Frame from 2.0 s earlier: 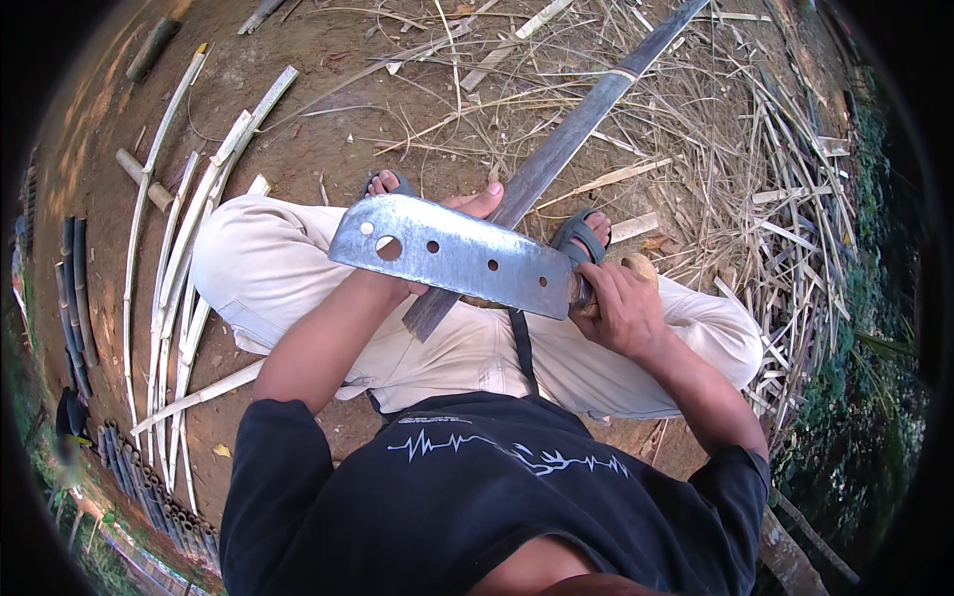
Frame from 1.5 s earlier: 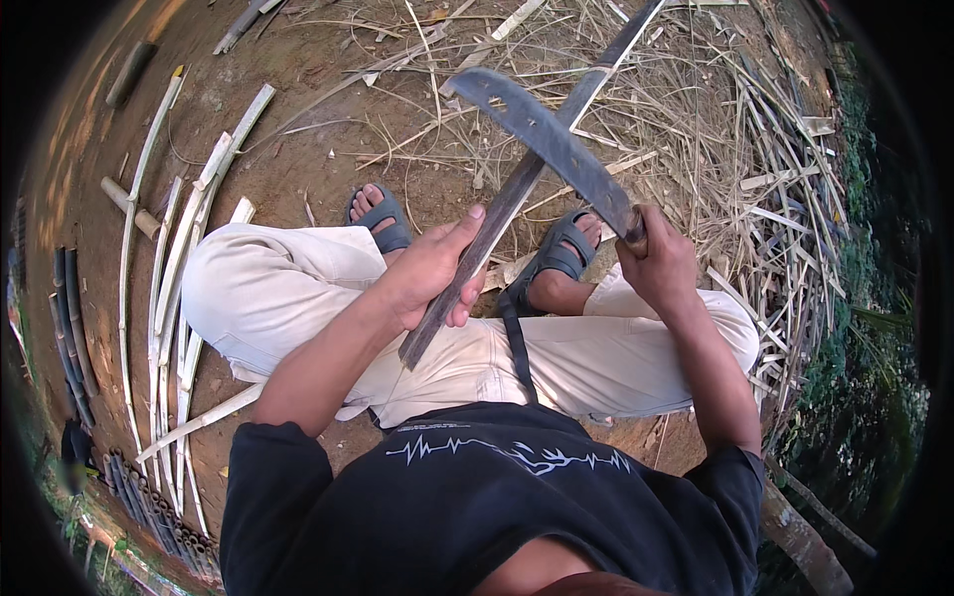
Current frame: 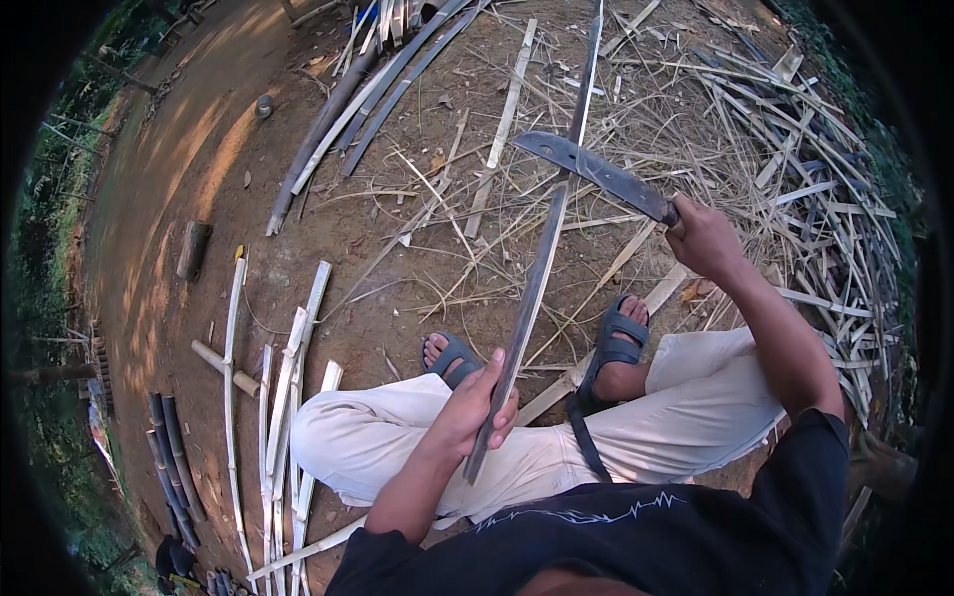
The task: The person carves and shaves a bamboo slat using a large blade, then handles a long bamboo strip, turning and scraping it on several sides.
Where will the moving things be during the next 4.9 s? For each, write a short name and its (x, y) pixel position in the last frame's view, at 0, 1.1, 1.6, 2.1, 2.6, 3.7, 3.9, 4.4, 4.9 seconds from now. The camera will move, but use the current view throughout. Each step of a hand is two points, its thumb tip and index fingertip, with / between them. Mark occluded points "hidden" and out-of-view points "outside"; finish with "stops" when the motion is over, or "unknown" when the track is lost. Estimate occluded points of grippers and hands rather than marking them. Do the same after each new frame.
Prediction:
large machete with wooden handle: (619, 182) (481, 223) (516, 174) (517, 165) (499, 231) (588, 151) (535, 216) (578, 119) (564, 158)
long bamboo slat, dark outside and pale inside: (563, 191) (544, 157) (545, 126) (532, 129) (520, 157) (514, 181) (519, 174) (530, 161) (550, 213)
left hand: (491, 356)/(513, 390) (400, 480)/(413, 502) (401, 442)/(362, 439) (463, 252)/(470, 289) (452, 238)/(481, 263) (460, 306)/(478, 353) (461, 305)/(484, 334) (442, 369)/(471, 391) (476, 411)/(471, 407)
right hand: (668, 243)/(673, 228) (516, 279)/(541, 287) (482, 228)/(497, 247) (513, 212)/(532, 230) (560, 252)/(557, 225) (618, 185)/(625, 184) (587, 223)/(588, 208) (592, 151)/(609, 165) (550, 199)/(553, 206)

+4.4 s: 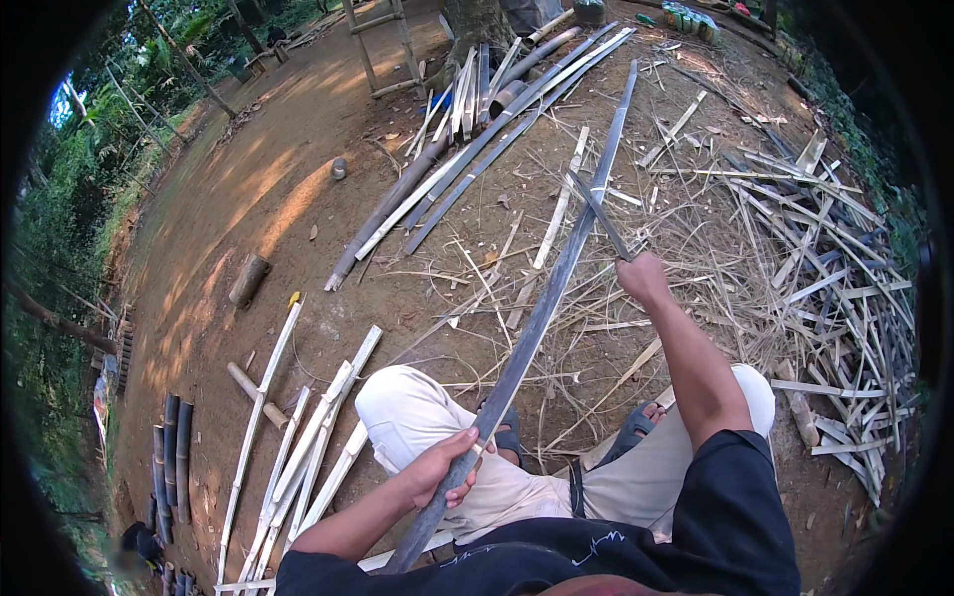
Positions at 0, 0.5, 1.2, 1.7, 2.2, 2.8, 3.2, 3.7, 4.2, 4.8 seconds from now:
large machete with wooden handle: (610, 231) (594, 265) (567, 312) (616, 292) (603, 301) (623, 293) (559, 366) (599, 296) (538, 363) (627, 268)
long bamboo slat, dark outside and pale inside: (563, 268) (576, 312) (574, 288) (564, 308) (557, 319) (548, 307) (545, 325) (552, 329) (549, 321) (563, 314)
left hand: (472, 426)/(492, 449) (494, 465)/(489, 466) (538, 346)/(552, 382) (512, 388)/(503, 438) (506, 393)/(528, 423) (504, 380)/(509, 425) (518, 403)/(515, 437) (521, 407)/(515, 446) (517, 415)/(508, 456) (515, 425)/(507, 468)
right hand: (618, 260)/(633, 272) (579, 300)/(581, 306) (599, 346)/(596, 332) (638, 329)/(642, 315) (632, 337)/(632, 324) (640, 327)/(643, 323) (608, 368)/(598, 340) (629, 335)/(625, 307) (593, 359)/(586, 335) (650, 303)/(654, 296)

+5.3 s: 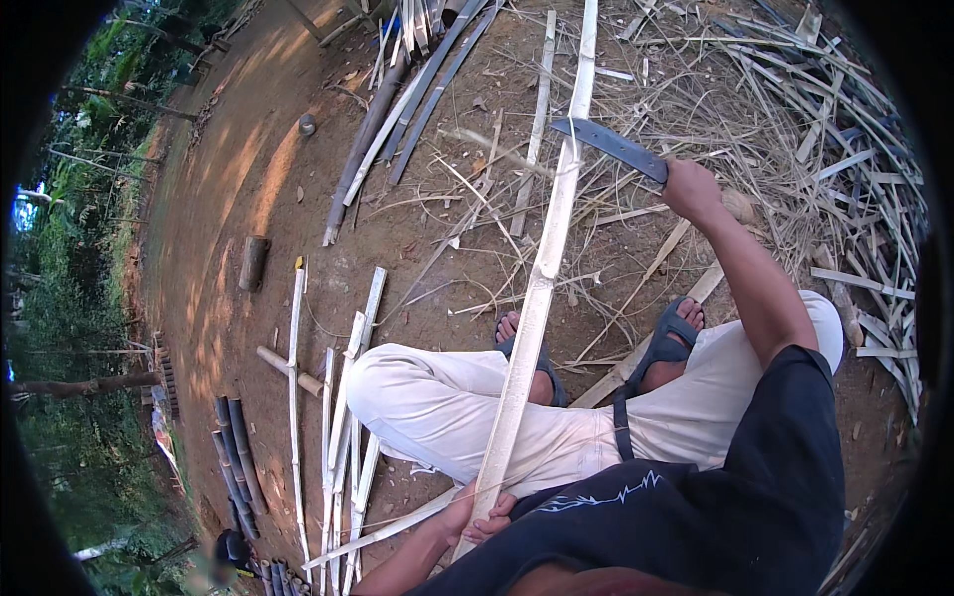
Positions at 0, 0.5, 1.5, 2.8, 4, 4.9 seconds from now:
large machete with wooden handle: (630, 152) (628, 138) (575, 196) (615, 229) (598, 207) (569, 258)
long bamboo slat, dark outside and pale inside: (555, 238) (560, 239) (549, 258) (562, 251) (552, 309) (546, 299)
left hand: (492, 469)/(491, 510) (475, 514)/(480, 550) (477, 464)/(489, 508) (542, 359)/(535, 369) (527, 485)/(526, 500) (529, 409)/(544, 388)
right hand: (661, 191)/(661, 181) (652, 177)/(653, 175) (550, 234)/(559, 234) (595, 253)/(597, 260) (573, 229)/(573, 231) (618, 294)/(618, 270)

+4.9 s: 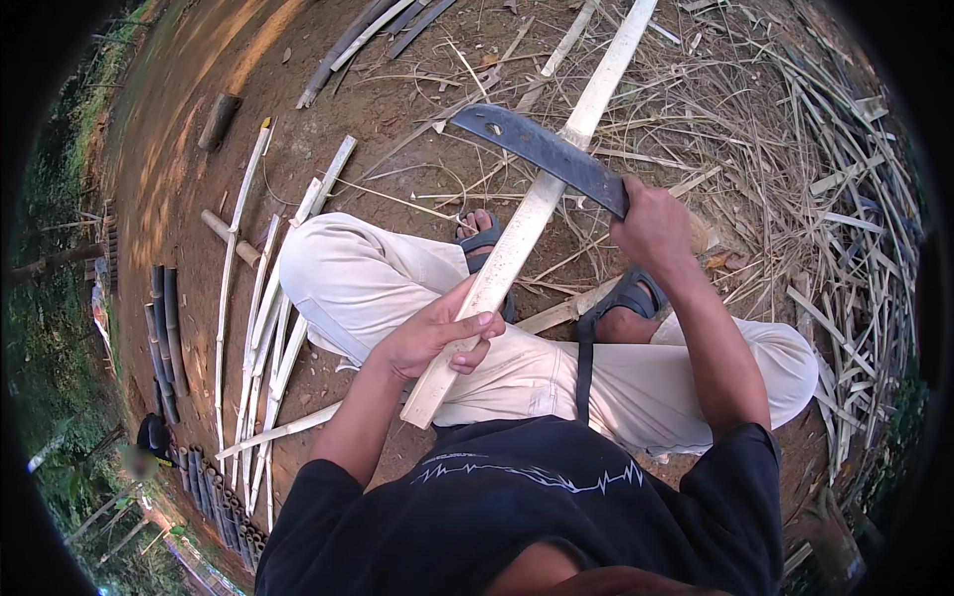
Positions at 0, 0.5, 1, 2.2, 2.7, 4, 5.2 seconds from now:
large machete with wooden handle: (574, 167) (543, 235) (566, 182) (599, 136) (563, 167) (584, 136) (572, 185)
long bamboo slat, dark outside and pale inside: (546, 194) (564, 172) (575, 148) (538, 196) (538, 205) (552, 175) (547, 149)
left hand: (494, 309)/(513, 291) (496, 323)/(503, 330) (488, 340)/(495, 347) (420, 438)/(428, 449) (447, 316)/(423, 290) (463, 321)/(469, 369) (441, 371)/(462, 400)
right hand: (613, 221)/(621, 198) (608, 230)/(607, 191) (622, 220)/(621, 187) (641, 167)/(643, 165) (602, 189)/(603, 170) (618, 177)/(620, 164) (624, 208)/(623, 184)

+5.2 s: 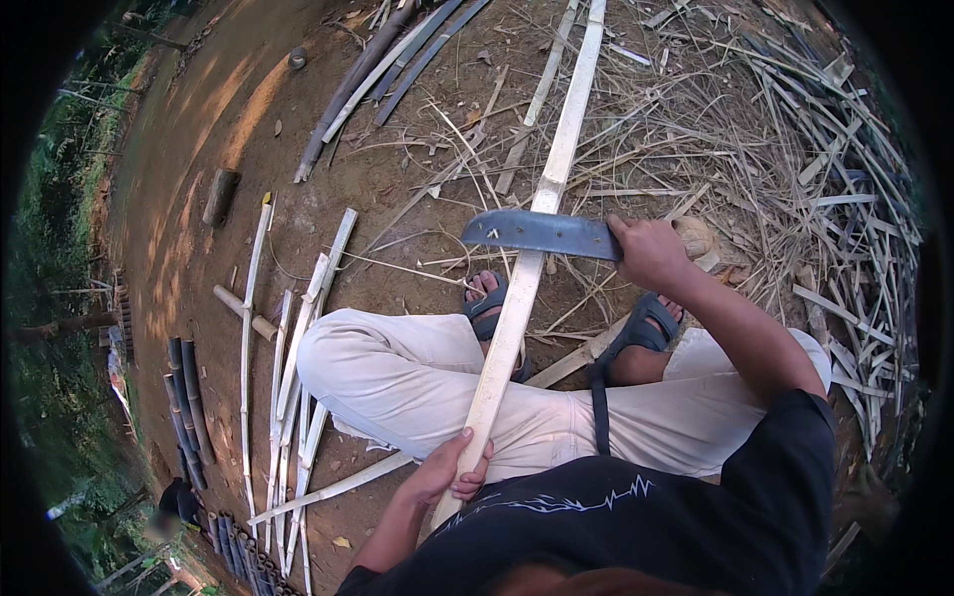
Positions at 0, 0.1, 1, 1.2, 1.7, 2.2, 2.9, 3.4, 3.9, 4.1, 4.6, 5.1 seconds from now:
large machete with wooden handle: (572, 235) (559, 282) (574, 220) (572, 219) (548, 292) (572, 236) (614, 170) (539, 281) (576, 213) (583, 215) (572, 244) (586, 228)
long bamboo slat, dark outside and pale inside: (544, 204) (543, 226) (535, 243) (534, 257) (544, 252) (538, 271) (534, 254) (531, 236) (536, 238) (533, 242) (539, 280) (558, 255)
left hand: (469, 430)/(491, 455) (470, 429)/(498, 449) (464, 481)/(450, 495) (463, 411)/(450, 414) (526, 311)/(538, 329) (527, 313)/(535, 336) (463, 458)/(476, 472) (491, 378)/(453, 372) (516, 368)/(494, 362) (488, 442)/(463, 434) (481, 457)/(455, 449) (488, 454)/(462, 442)
right hand: (626, 250)/(621, 225) (608, 282)/(599, 256) (548, 249)/(562, 266) (553, 250)/(567, 266) (603, 297)/(595, 268) (620, 266)/(614, 243) (640, 220)/(641, 205) (591, 294)/(580, 263) (621, 233)/(621, 216) (632, 237)/(628, 215) (616, 242)/(610, 225) (630, 258)/(625, 236)

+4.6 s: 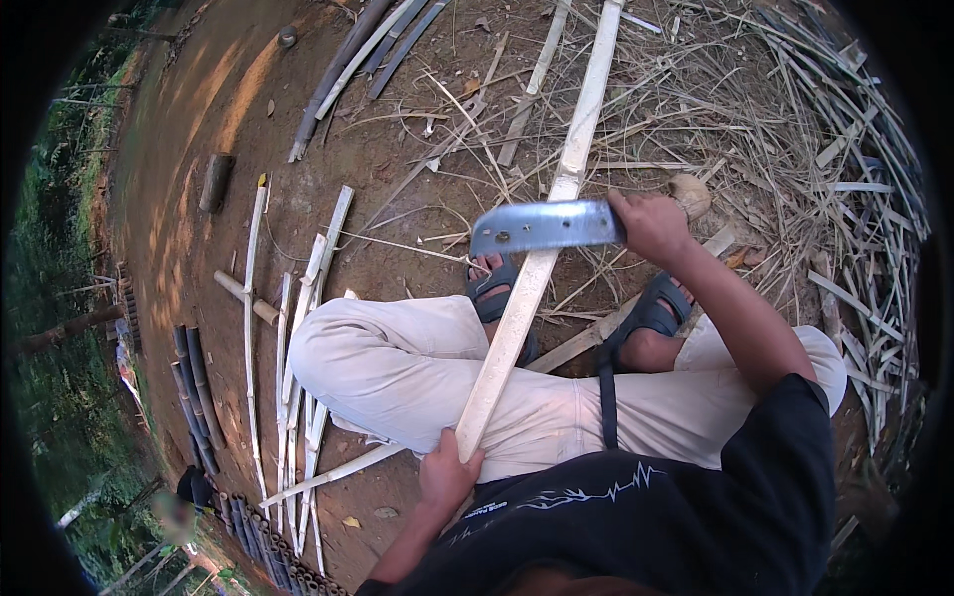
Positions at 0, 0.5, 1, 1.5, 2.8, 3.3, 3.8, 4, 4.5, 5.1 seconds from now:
large machete with wooden handle: (575, 223) (590, 206) (600, 204) (570, 220) (597, 140) (681, 132) (655, 165) (653, 153) (650, 76) (635, 124)
long bamboo slat, dark outside and pale inside: (540, 261) (560, 234) (563, 242) (545, 259) (533, 158) (573, 203) (580, 217) (587, 221) (585, 106) (574, 233)
left hand: (483, 448)/(455, 440) (489, 445)/(462, 434) (488, 447)/(461, 438) (486, 436)/(463, 429) (521, 272)/(498, 270) (532, 230)/(477, 223) (546, 357)/(526, 343) (557, 354)/(530, 345) (567, 194)/(519, 170) (517, 380)/(500, 357)
right hand: (622, 222)/(616, 204) (637, 239)/(632, 216) (635, 236)/(628, 214) (624, 231)/(619, 209) (656, 200)/(644, 169) (672, 177)/(675, 186) (633, 188)/(650, 211) (624, 178)/(640, 192) (617, 78)/(623, 80) (620, 137)/(625, 149)

